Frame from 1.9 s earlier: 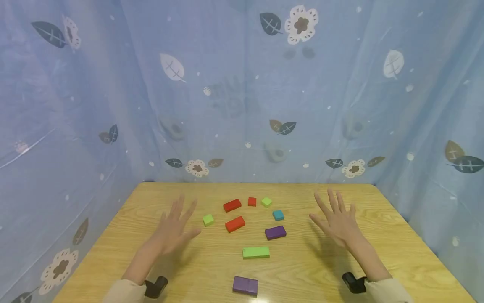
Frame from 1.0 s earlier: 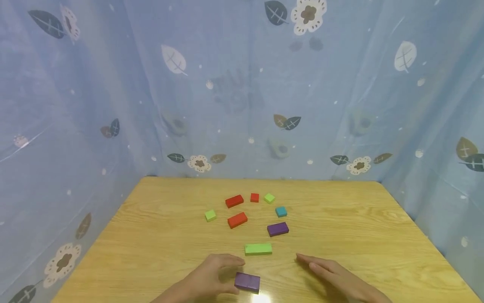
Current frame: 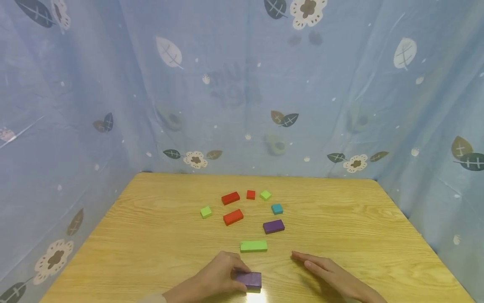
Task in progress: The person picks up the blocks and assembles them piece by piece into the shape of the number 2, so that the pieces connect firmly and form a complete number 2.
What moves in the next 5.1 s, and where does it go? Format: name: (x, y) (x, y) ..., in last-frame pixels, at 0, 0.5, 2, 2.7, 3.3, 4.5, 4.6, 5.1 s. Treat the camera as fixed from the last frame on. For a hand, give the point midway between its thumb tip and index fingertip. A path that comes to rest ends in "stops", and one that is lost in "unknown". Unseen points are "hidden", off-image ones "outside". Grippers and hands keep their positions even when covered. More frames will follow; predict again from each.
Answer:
purple rectangular block: (249, 279) (266, 282) stops
long green block: (253, 246) (253, 246) (253, 246) (288, 238) (305, 248) (296, 276) stops
left hand: (251, 284) (269, 287) stops
right hand: (301, 259) (301, 261) (257, 252) (292, 242) (310, 253) (302, 282) (301, 283) (295, 281)

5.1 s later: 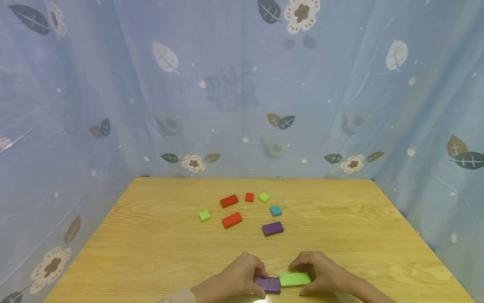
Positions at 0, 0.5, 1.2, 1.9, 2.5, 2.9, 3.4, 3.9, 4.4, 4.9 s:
red rectangular block: (232, 220) (232, 220) (232, 220) (232, 220) (233, 218) (235, 218) (237, 221) (246, 231) (260, 244) (265, 256)
left hand: (269, 291) (269, 292) (270, 291) (239, 212) (237, 219) (240, 218) (242, 222) (252, 231) (266, 245) (270, 257)
right hand: (295, 283) (280, 287) stops

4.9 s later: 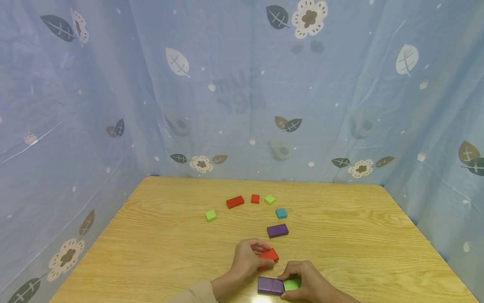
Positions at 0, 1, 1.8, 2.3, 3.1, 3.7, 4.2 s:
left hand: (274, 258) (277, 260) (271, 263) (269, 273) (271, 283) stops
right hand: (280, 291) (280, 291) (280, 291) (280, 290) (280, 288) (289, 225) (285, 228)

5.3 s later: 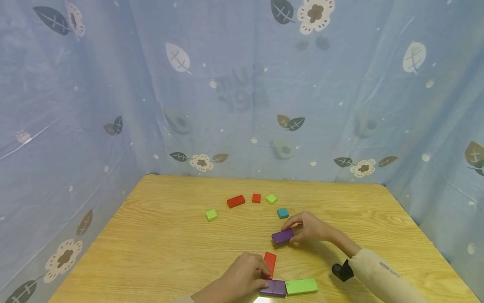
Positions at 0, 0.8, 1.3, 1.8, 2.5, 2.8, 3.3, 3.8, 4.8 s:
purple rectangular block: (283, 237) (276, 243) stops
right hand: (288, 238) (281, 244) (278, 241) (271, 241) (275, 241) (277, 242) (279, 224) (288, 207) (286, 210)

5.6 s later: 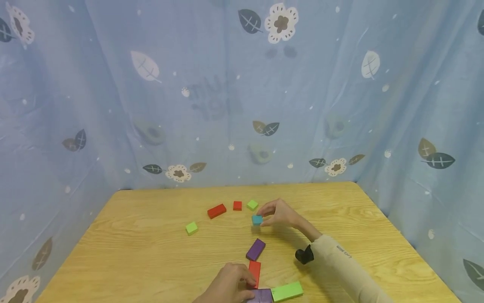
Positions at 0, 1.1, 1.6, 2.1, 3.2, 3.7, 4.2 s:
small blue square block: (257, 221) (263, 232) (263, 235) (262, 235) stops
right hand: (260, 222) (265, 235) (267, 238) (266, 238) (257, 194) (253, 208) (257, 205)

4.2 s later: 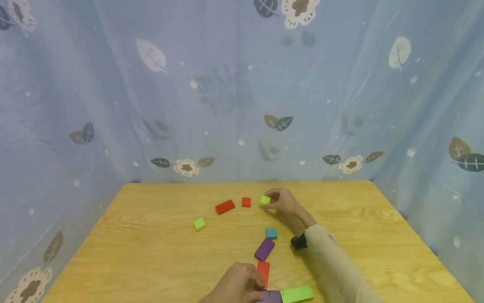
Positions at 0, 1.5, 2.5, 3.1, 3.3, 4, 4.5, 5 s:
small green square block: (265, 200) (269, 212) (270, 218) (269, 217) (270, 215) (267, 219) stops
right hand: (266, 203) (270, 213) (271, 219) (272, 217) (272, 217) (269, 220) stops

